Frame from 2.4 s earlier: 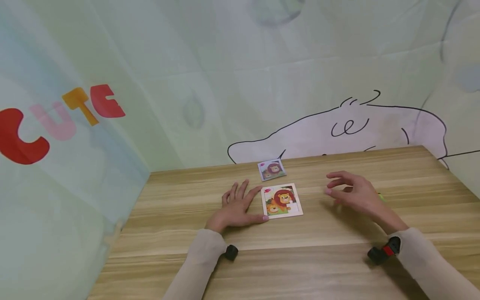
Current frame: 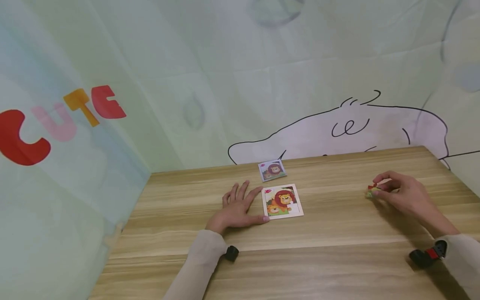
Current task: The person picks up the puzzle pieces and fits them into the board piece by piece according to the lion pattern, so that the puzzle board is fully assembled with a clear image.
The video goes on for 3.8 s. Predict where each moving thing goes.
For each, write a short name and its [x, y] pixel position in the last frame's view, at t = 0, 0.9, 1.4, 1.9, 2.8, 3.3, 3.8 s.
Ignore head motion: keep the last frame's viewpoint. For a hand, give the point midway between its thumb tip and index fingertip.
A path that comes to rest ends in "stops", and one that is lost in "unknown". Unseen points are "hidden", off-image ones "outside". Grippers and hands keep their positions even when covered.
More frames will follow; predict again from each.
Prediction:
green and red puzzle piece: [371, 191] [342, 186] [325, 189] [311, 191] [297, 201] [294, 204] [293, 205]
right hand: [359, 187] [331, 182] [314, 185] [301, 187] [287, 196] [284, 200] [283, 202]

